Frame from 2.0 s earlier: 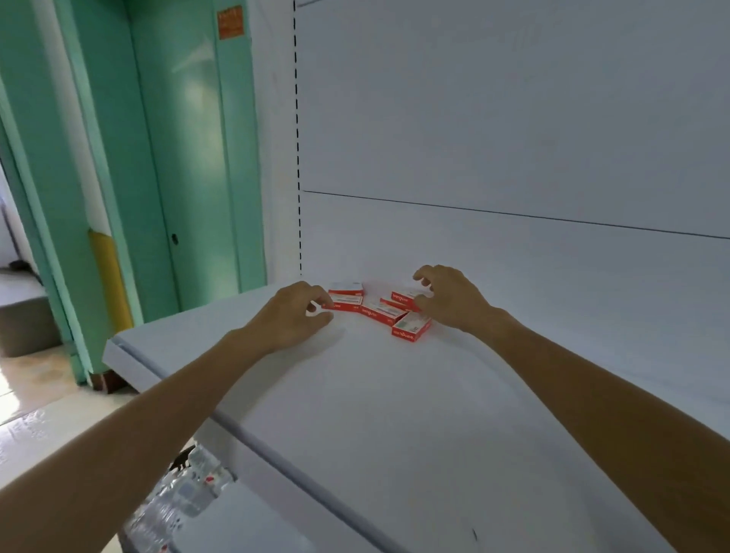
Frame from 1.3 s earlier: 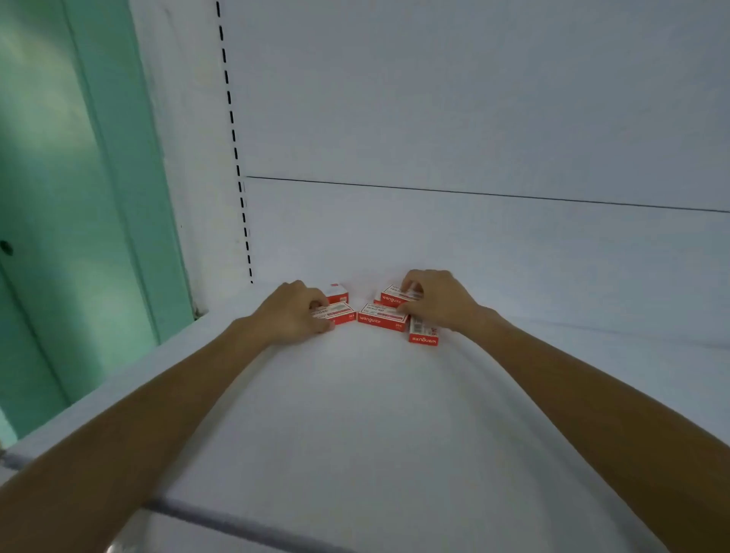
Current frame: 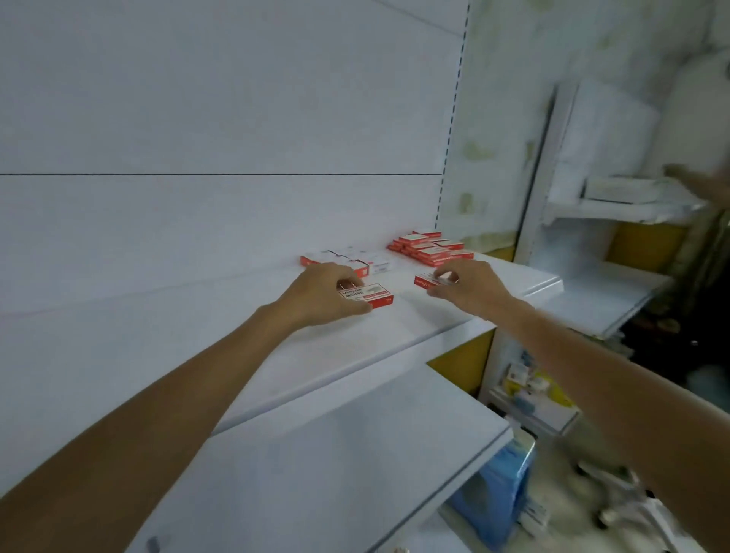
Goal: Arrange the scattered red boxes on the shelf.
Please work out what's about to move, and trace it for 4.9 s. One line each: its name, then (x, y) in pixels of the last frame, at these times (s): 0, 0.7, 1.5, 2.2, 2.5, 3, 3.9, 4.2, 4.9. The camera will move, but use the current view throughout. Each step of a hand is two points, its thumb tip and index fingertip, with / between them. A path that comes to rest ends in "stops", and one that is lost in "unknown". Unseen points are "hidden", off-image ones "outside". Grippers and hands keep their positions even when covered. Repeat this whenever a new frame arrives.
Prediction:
slim red staple box: (368, 296) (465, 273) (430, 238) (433, 243) stops
slim red staple box: (431, 282) (509, 267) (449, 239) stops
left hand: (370, 306)/(365, 286) (471, 279)/(462, 262) (435, 243)/(424, 233) (409, 256)/(400, 252) (340, 296)/(331, 289) (52, 542)/(27, 519) outside outside outside
right hand: (424, 287)/(431, 276) (508, 270)/(510, 260) (453, 240)/(449, 232) (425, 225)/(418, 220) (349, 250)/(337, 244) (132, 381)/(92, 368) outside outside outside

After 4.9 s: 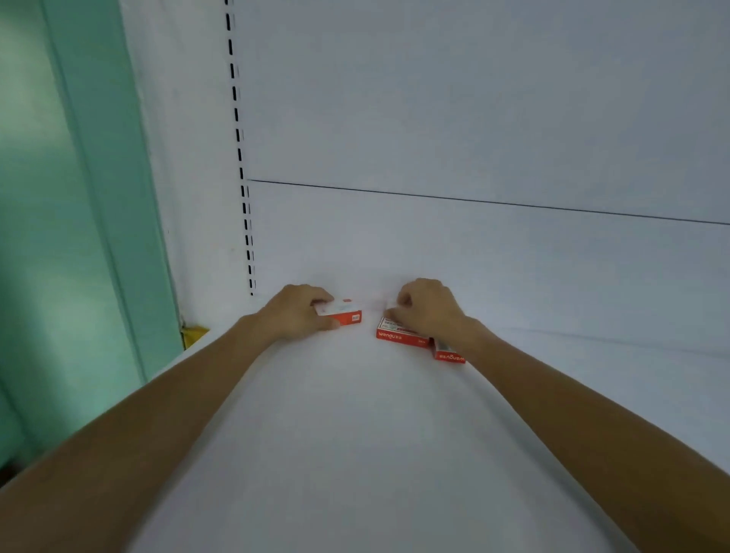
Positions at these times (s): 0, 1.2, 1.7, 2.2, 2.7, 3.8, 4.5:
red and white paper clip box: (341, 312) (663, 390) outside outside outside outside outside
red and white paper clip box: (394, 310) outside outside outside outside outside outside
left hand: (338, 325)/(332, 299) (673, 411)/(660, 362) outside outside outside (678, 469)/(632, 424) (413, 460)/(398, 427)
right hand: (385, 308)/(403, 310) outside outside outside outside (692, 384)/(659, 342) (485, 389)/(465, 352)

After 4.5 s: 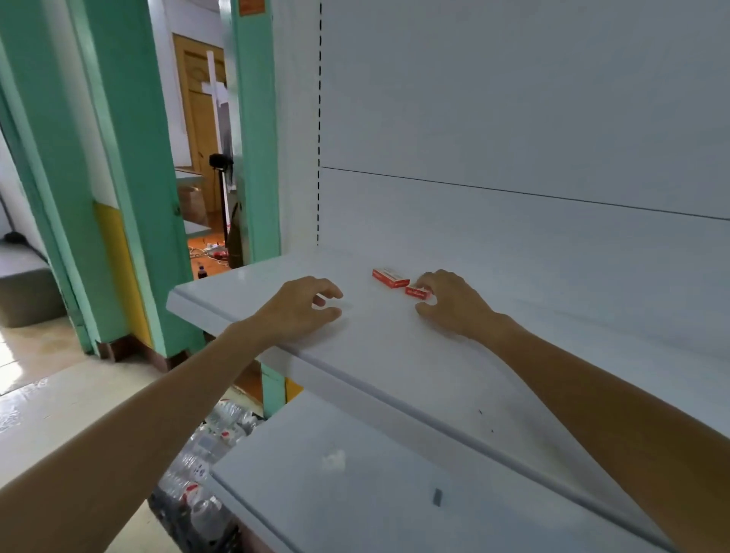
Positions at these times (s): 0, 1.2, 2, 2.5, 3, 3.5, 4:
slim red staple box: (390, 277) (388, 281) outside outside outside outside outside
slim red staple box: (419, 291) (445, 288) outside hidden hidden outside outside
left hand: (340, 308)/(342, 295) (386, 287)/(387, 274) outside outside outside outside outside
right hand: (416, 302)/(416, 281) (445, 288)/(456, 290) outside unknown

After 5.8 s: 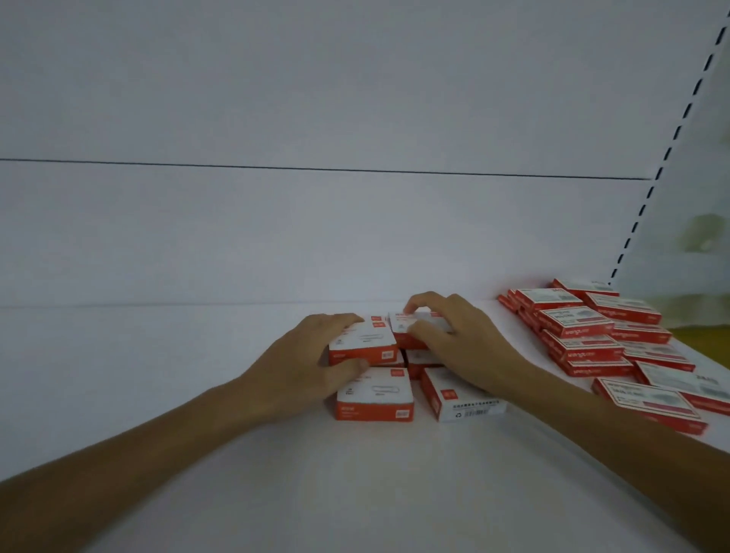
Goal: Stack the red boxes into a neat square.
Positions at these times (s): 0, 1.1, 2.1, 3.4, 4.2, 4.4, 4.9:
red and white paper clip box: (363, 341) (372, 356) stops
red and white paper clip box: (413, 330) (433, 333) (433, 333) (433, 333) (446, 276) (437, 279) (406, 299)
red and white paper clip box: hidden (344, 331) (343, 258) (351, 300) stops
left hand: (370, 355)/(367, 308) (332, 320)/(331, 303) (353, 316)/(338, 270) (342, 296)/(359, 303) (421, 358)/(414, 275) (420, 354)/(405, 276) (402, 350)/(402, 324)
right hand: (407, 317)/(400, 311) (346, 335)/(343, 326) (354, 274)/(350, 227) (381, 271)/(404, 288) (441, 306)/(445, 256) (433, 307)/(437, 260) (405, 309)/(406, 294)

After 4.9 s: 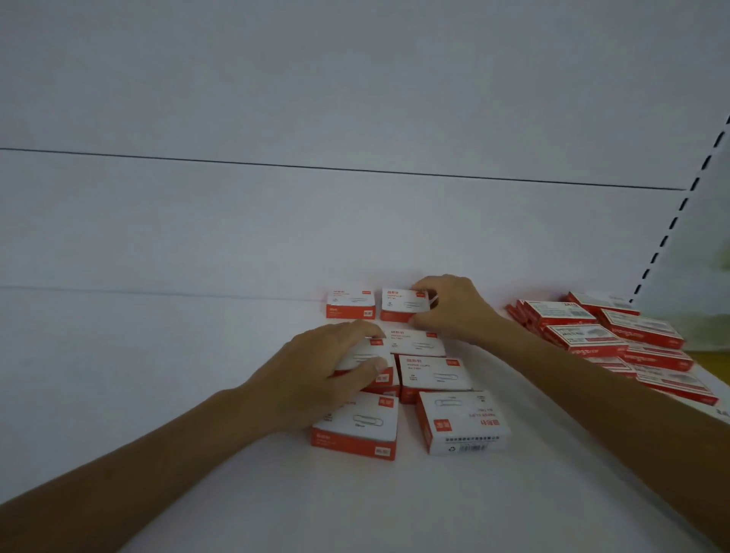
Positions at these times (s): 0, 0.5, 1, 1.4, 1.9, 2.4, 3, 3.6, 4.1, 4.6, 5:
red and white paper clip box: (370, 360) (370, 360) (370, 360) (357, 360) (365, 316) (364, 251) (354, 325) (346, 323) stops
left hand: (389, 359)/(395, 331) (387, 358)/(391, 332) (373, 350)/(364, 301) (320, 377)/(331, 348) (327, 390)/(337, 312) (340, 370)/(336, 258) (338, 366)/(339, 376) (338, 368)/(340, 360) (337, 362)/(341, 352) (389, 357)/(392, 330) (385, 381)/(402, 331)
right hand: (406, 314)/(409, 298) (399, 311)/(400, 293) (398, 292)/(402, 276) (358, 384)/(363, 339) (376, 339)/(383, 285) (365, 279)/(385, 212) (357, 331)/(368, 304) (351, 327)/(361, 306) (346, 317)/(365, 316) (416, 344)/(427, 340) (418, 348)/(433, 311)

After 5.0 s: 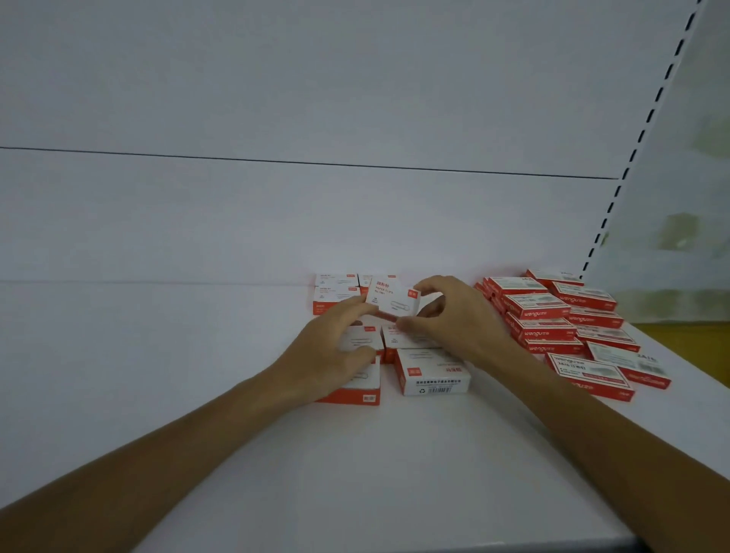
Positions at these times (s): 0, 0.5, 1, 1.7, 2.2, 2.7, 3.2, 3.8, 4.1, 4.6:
red and white paper clip box: (392, 300) (394, 273) (393, 284) (382, 300) (378, 303) (378, 303) (378, 303) (378, 303) (378, 303) hidden
red and white paper clip box: (364, 339) (364, 339) (364, 339) (364, 339) (364, 339) (353, 343) (331, 284) (332, 303) (332, 335) (333, 322)
left hand: (370, 342)/(383, 301) (377, 325)/(367, 268) (377, 339)/(367, 282) (378, 338)/(386, 317) (376, 335)/(373, 300) (332, 365)/(333, 329) (315, 361)/(300, 277) (323, 379)/(309, 293) (325, 380)/(336, 332) (327, 379)/(326, 339)
right hand: (397, 316)/(410, 285) (404, 294)/(418, 251) (403, 299)/(407, 261) (392, 299)/(393, 284) (389, 299)/(390, 277) (371, 354)/(363, 319) (347, 306)/(355, 253) (344, 314)/(355, 269) (350, 333)/(357, 320) (349, 323)/(361, 318)

